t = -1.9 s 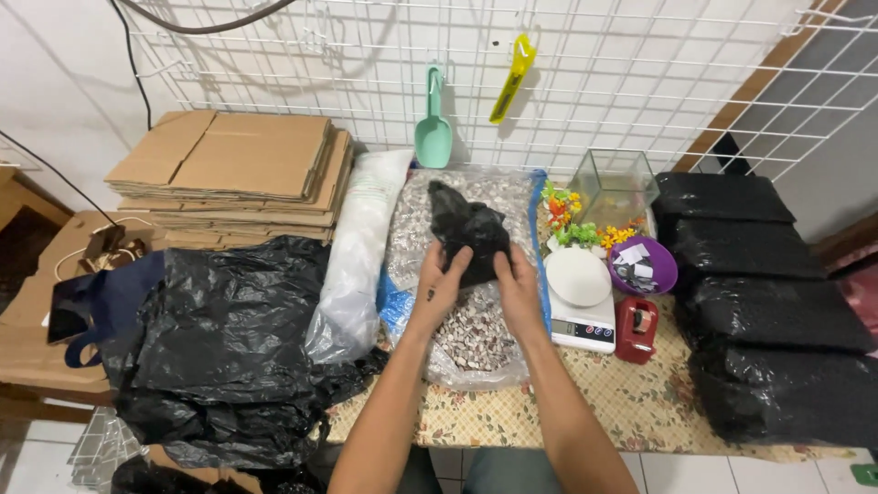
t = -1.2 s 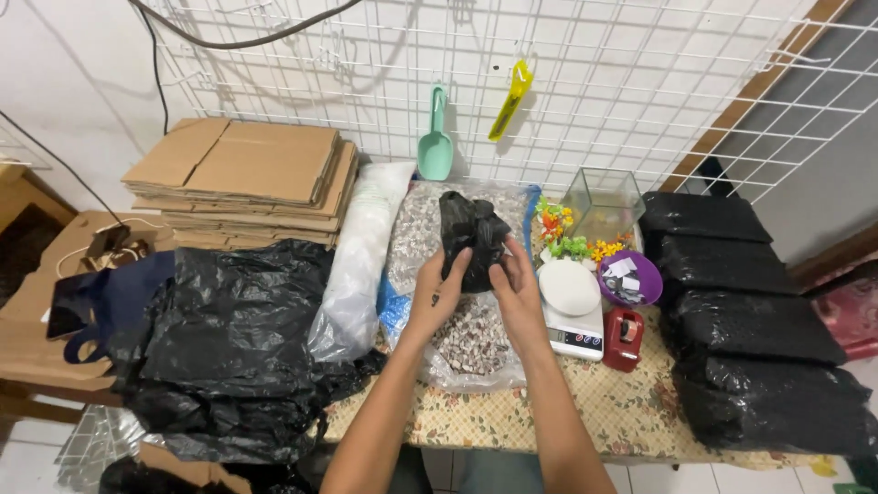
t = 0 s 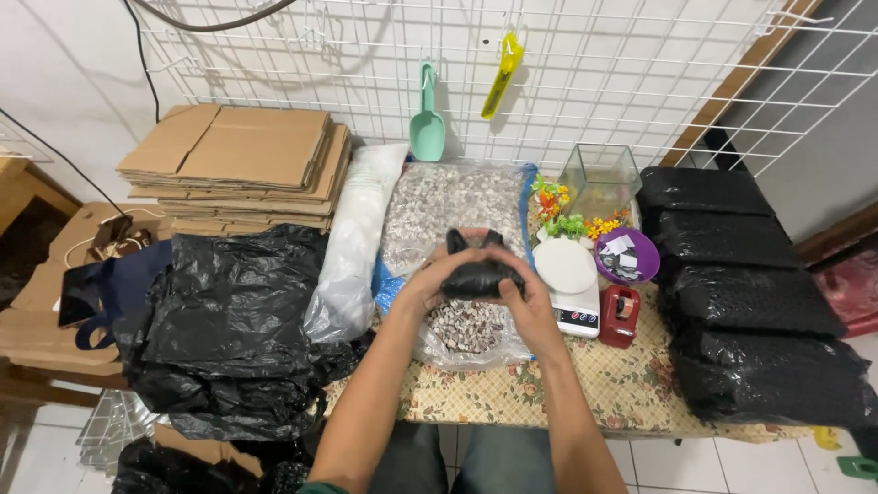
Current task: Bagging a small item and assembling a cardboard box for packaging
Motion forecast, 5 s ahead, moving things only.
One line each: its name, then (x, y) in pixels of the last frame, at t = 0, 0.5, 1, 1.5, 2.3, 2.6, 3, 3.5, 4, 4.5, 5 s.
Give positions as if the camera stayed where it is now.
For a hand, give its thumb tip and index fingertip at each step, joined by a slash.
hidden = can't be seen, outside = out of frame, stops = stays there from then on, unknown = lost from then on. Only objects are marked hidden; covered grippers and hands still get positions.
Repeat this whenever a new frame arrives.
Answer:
small black plastic bag bundle: (479, 272) (496, 258) (478, 264) (480, 262) (554, 264) (557, 266) (565, 270) (578, 266) stops
brown cardboard box: (228, 145) (228, 145) (228, 145) (228, 145) (228, 145) (228, 145) (228, 145) (228, 145) (228, 147) (300, 172) (455, 192)
left hand: (494, 254)/(492, 233) (484, 283)/(475, 226) (476, 267)/(470, 246) (465, 259)/(470, 247) (554, 263)/(549, 233) (556, 267)/(560, 253) (523, 277)/(533, 255) (280, 232)/(272, 214) (261, 234)/(252, 218) (186, 265)/(234, 226) (381, 250)/(372, 237)
right hand: (500, 276)/(491, 248) (521, 253)/(503, 244) (482, 279)/(487, 244) (484, 273)/(494, 236) (562, 266)/(589, 245) (567, 269)/(584, 251) (533, 257)/(534, 247) (296, 212)/(292, 203) (271, 171)/(276, 164) (396, 205)/(391, 192) (540, 223)/(577, 192)

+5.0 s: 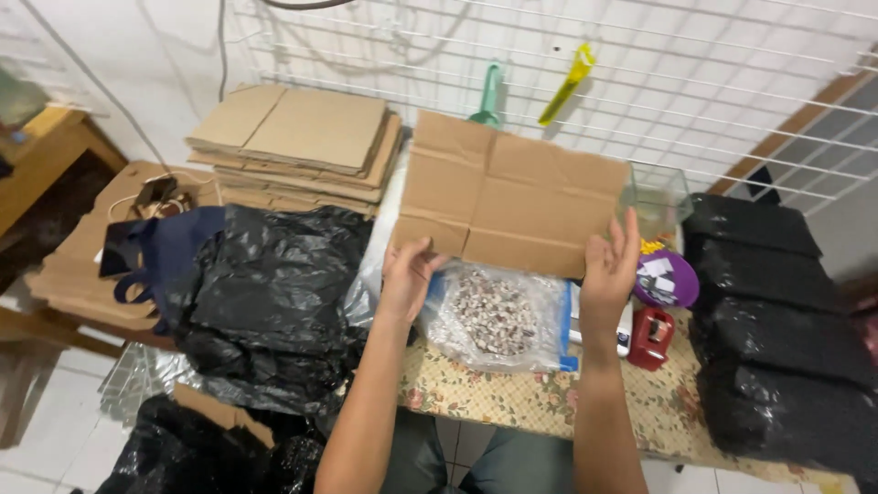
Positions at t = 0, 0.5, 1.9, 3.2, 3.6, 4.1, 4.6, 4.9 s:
brown cardboard box: (508, 196) (554, 222) (525, 241) (527, 250) (522, 255) stops
left hand: (424, 245)/(417, 230) (452, 218)/(434, 189) (432, 223)/(459, 191) (480, 252)/(495, 235) (471, 236)/(477, 209) (475, 239)/(491, 229) (501, 296)/(485, 242) (509, 288)/(488, 243)
right hand: (596, 240)/(638, 213) (627, 252)/(648, 229) (610, 265)/(605, 228) (572, 259)/(597, 225) (590, 248)/(586, 228) (587, 251)/(578, 245) (581, 258)/(583, 236) (597, 254)/(592, 229)

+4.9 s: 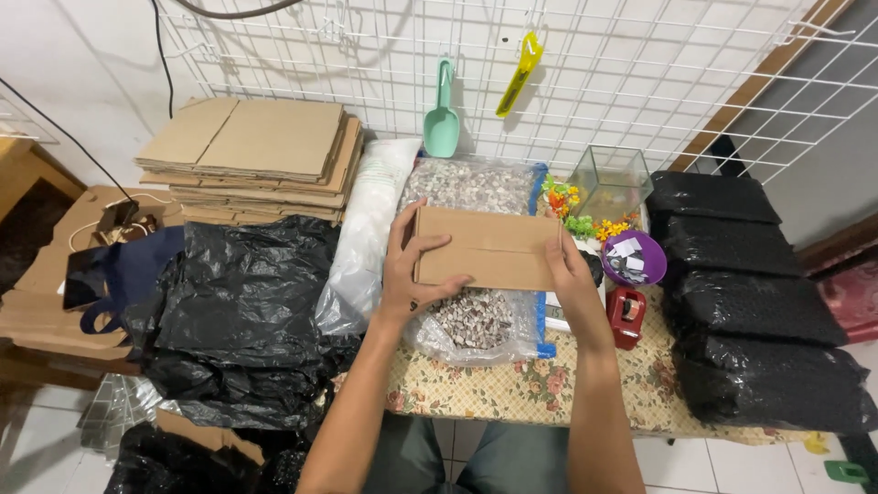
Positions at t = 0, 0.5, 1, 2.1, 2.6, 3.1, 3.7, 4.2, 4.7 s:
brown cardboard box: (487, 248) (484, 221) (484, 209) (486, 216) (466, 224) (467, 233) (479, 219) (470, 230) (470, 234)
left hand: (472, 279)/(447, 237) (421, 215)/(408, 179) (427, 247)/(416, 217) (433, 248)/(393, 210) (387, 236)/(419, 217) (397, 240)/(418, 225) (396, 225)/(413, 204) (430, 248)/(406, 207) (425, 246)/(410, 215)
right hand: (551, 238)/(548, 213) (537, 240)/(564, 197) (543, 249)/(561, 211) (507, 280)/(558, 227) (472, 306)/(544, 225) (513, 260)/(531, 231) (522, 206)/(535, 182) (517, 232)/(522, 216) (519, 229)/(522, 212)

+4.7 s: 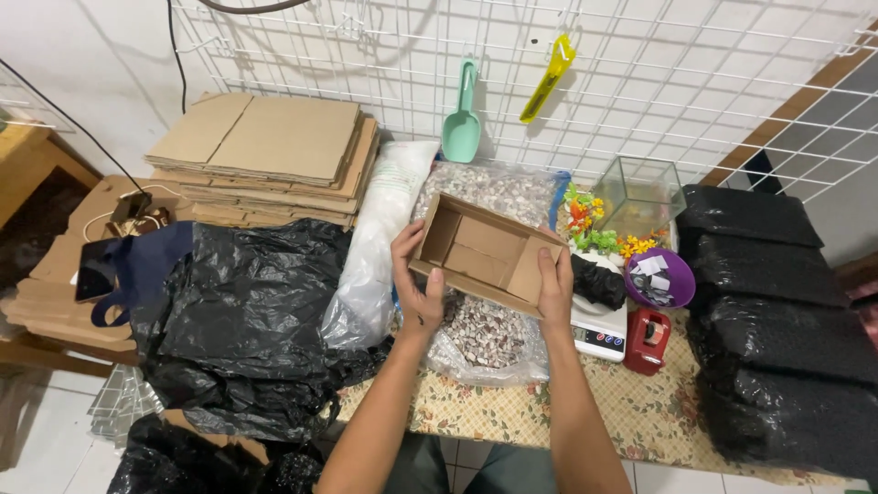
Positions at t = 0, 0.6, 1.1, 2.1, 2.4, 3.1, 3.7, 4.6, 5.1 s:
brown cardboard box: (487, 252) (491, 249) (495, 231) (494, 226) (498, 228) (497, 227) (496, 229) (507, 231) (514, 235)
left hand: (440, 267)/(424, 232) (439, 271)/(440, 242) (453, 224)/(442, 203) (477, 253)/(462, 211) (476, 255)/(476, 236) (494, 270)/(495, 250) (473, 270)/(475, 243) (488, 277)/(495, 264) (624, 351)/(640, 346)
right hand: (539, 249)/(543, 229) (543, 245)/(545, 223) (534, 250)/(547, 229) (521, 302)/(527, 229) (514, 264)/(518, 236) (518, 264)/(517, 236) (517, 286)/(525, 232) (533, 270)/(541, 244) (670, 333)/(675, 322)

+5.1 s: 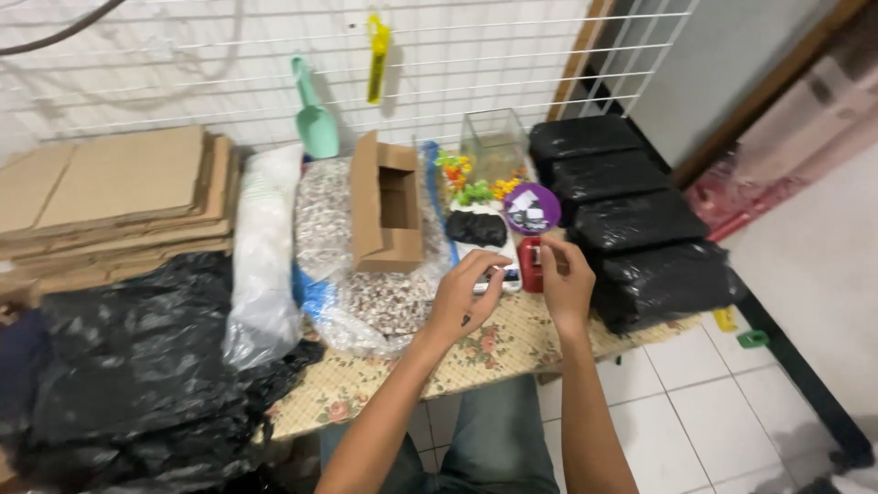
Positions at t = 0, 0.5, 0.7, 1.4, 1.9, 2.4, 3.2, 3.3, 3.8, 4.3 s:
brown cardboard box: (387, 206) (387, 206) (387, 206) (383, 202) (374, 206) (366, 213) (382, 208) (381, 210) (387, 221) (395, 229)
left hand: (503, 273)/(513, 264) (538, 265)/(550, 252) (543, 261)/(554, 246) (387, 233)/(396, 229) (364, 248)/(370, 241) (355, 283)/(365, 272) (381, 246)/(370, 208) (396, 244)/(381, 210) (386, 253)/(388, 234) (395, 221)/(376, 176)
right hand: (542, 248)/(544, 239) (555, 266)/(553, 264) (554, 262)/(554, 261) (423, 222)/(391, 202) (428, 218)/(407, 204) (404, 189)/(367, 154) (384, 184)/(381, 154) (384, 188)/(380, 164) (388, 189)/(385, 169) (392, 208)/(389, 170)

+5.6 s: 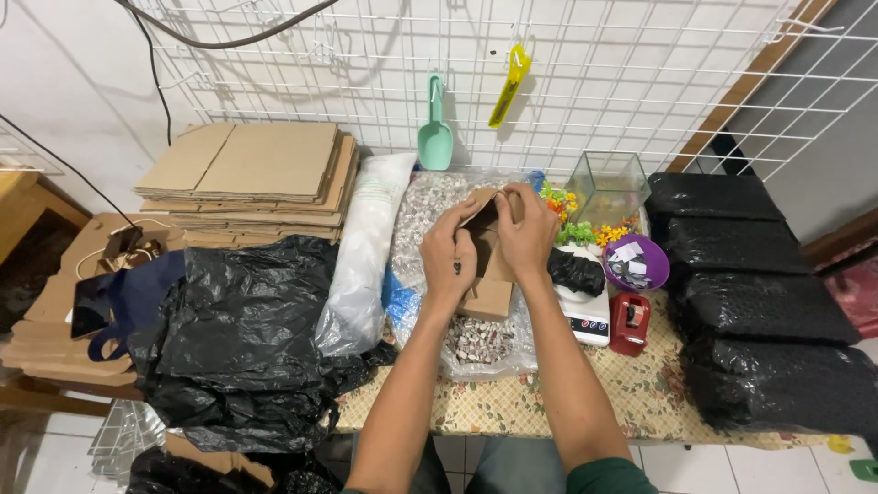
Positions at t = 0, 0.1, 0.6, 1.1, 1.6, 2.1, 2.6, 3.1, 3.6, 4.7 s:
brown cardboard box: (486, 252) (486, 253) (487, 252) (478, 248) (438, 216) (486, 249) (490, 258) (483, 255) (486, 241) (480, 268)
left hand: (455, 233)/(480, 205) (454, 233)/(481, 206) (480, 236)/(489, 219) (470, 193)/(455, 184) (390, 185)/(359, 185) (462, 267)/(413, 206) (465, 273)/(427, 219) (430, 275)/(399, 224) (434, 248)/(427, 216) (472, 280)/(473, 229)
right hand: (498, 195)/(504, 190) (499, 195)/(503, 190) (489, 194)/(492, 188) (490, 215)/(514, 190) (516, 231)/(516, 197) (550, 247)/(562, 215) (503, 269)/(564, 218) (505, 278)/(564, 215) (509, 294)/(556, 224) (495, 319)/(491, 273)

